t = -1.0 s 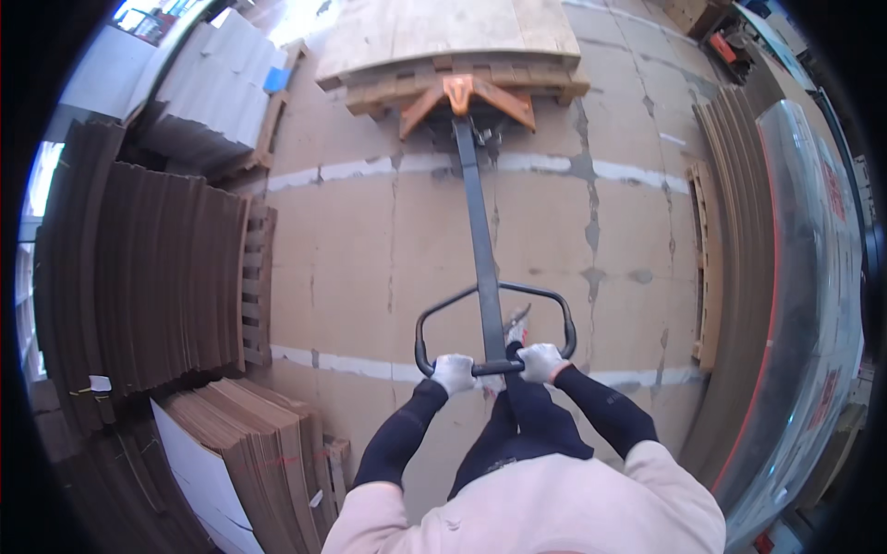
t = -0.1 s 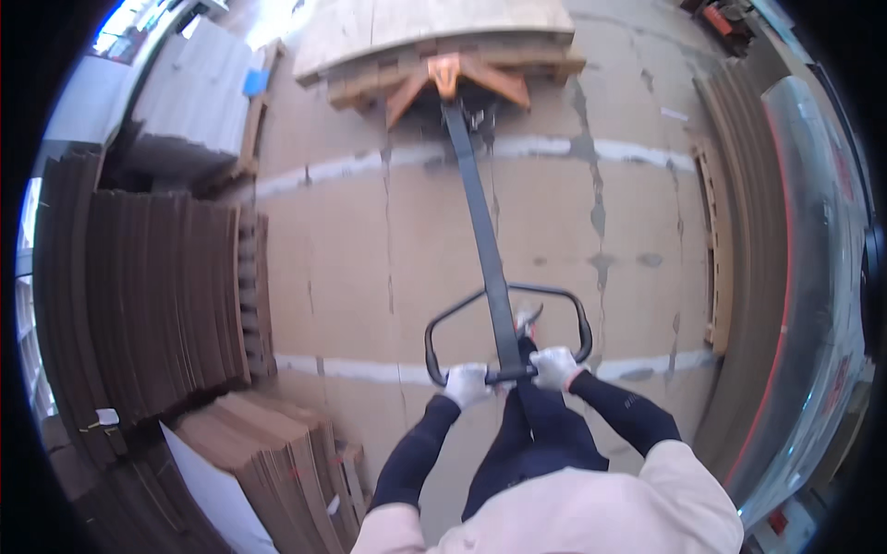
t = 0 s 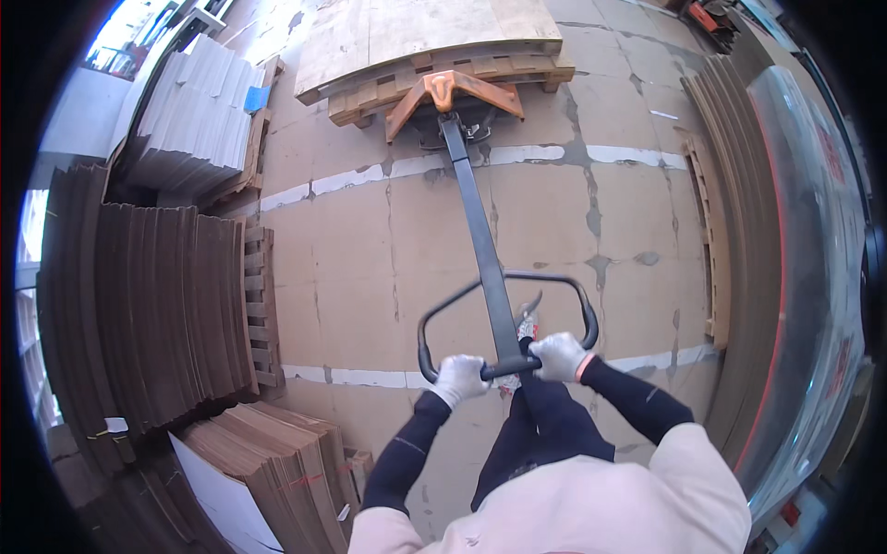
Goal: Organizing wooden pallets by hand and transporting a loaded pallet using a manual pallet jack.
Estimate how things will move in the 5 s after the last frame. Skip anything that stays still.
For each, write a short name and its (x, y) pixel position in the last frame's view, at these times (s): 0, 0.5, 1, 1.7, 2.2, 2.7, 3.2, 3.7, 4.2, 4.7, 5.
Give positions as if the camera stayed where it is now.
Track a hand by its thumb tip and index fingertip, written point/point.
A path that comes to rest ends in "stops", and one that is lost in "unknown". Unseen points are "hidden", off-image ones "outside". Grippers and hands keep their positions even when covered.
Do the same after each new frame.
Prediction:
orange manual pallet jack with black handle: (459, 155) (459, 160) (463, 147) (455, 142) (457, 154) (464, 150) (475, 154) (478, 162) (470, 157) (464, 163) (457, 167)
left hand: (487, 381)/(475, 377) (489, 378)/(478, 373) (455, 329)/(436, 307) (486, 344)/(465, 330) (492, 360)/(473, 350) (487, 306)/(469, 288) (513, 351)/(489, 319) (506, 350)/(484, 325) (511, 351)/(482, 313) (508, 370)/(487, 339) (490, 300)/(452, 258)
right hand: (538, 370)/(542, 362) (533, 371)/(534, 363) (518, 306)/(525, 289) (539, 324)/(545, 310) (530, 349)/(538, 331) (537, 292)/(541, 262) (538, 362)/(548, 318) (531, 348)/(539, 310) (529, 347)/(538, 305) (533, 361)/(539, 324) (512, 294)/(527, 240)

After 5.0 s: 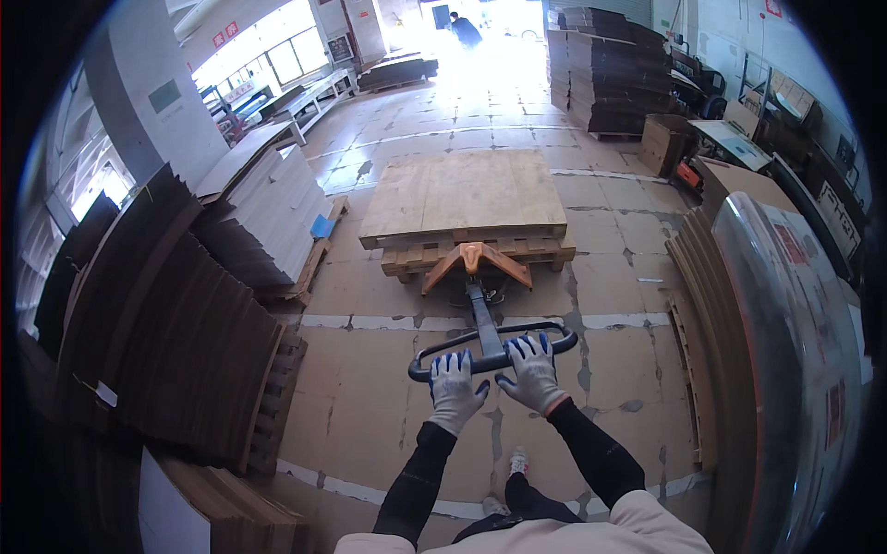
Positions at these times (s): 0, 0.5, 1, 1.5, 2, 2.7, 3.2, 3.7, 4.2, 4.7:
orange manual pallet jack with black handle: (477, 298) (478, 311) (470, 297) (477, 313) (469, 295) (477, 309) (469, 295) (481, 310) (485, 292) (490, 312)
left hand: (488, 384)/(467, 352) (494, 480)/(482, 458) (485, 396)/(463, 368) (493, 484)/(482, 462) (491, 393)/(470, 358) (492, 462)/(480, 439) (483, 420)/(468, 399) (497, 470)/(487, 456) (482, 385)/(467, 361) (496, 484)/(488, 468)
right hand: (502, 379)/(513, 342) (515, 470)/(523, 448) (503, 390)/(515, 352) (520, 475)/(526, 449) (506, 386)/(516, 346) (516, 463)/(525, 438) (507, 426)/(515, 388) (521, 473)/(526, 449) (509, 389)/(521, 350) (519, 481)/(527, 457)

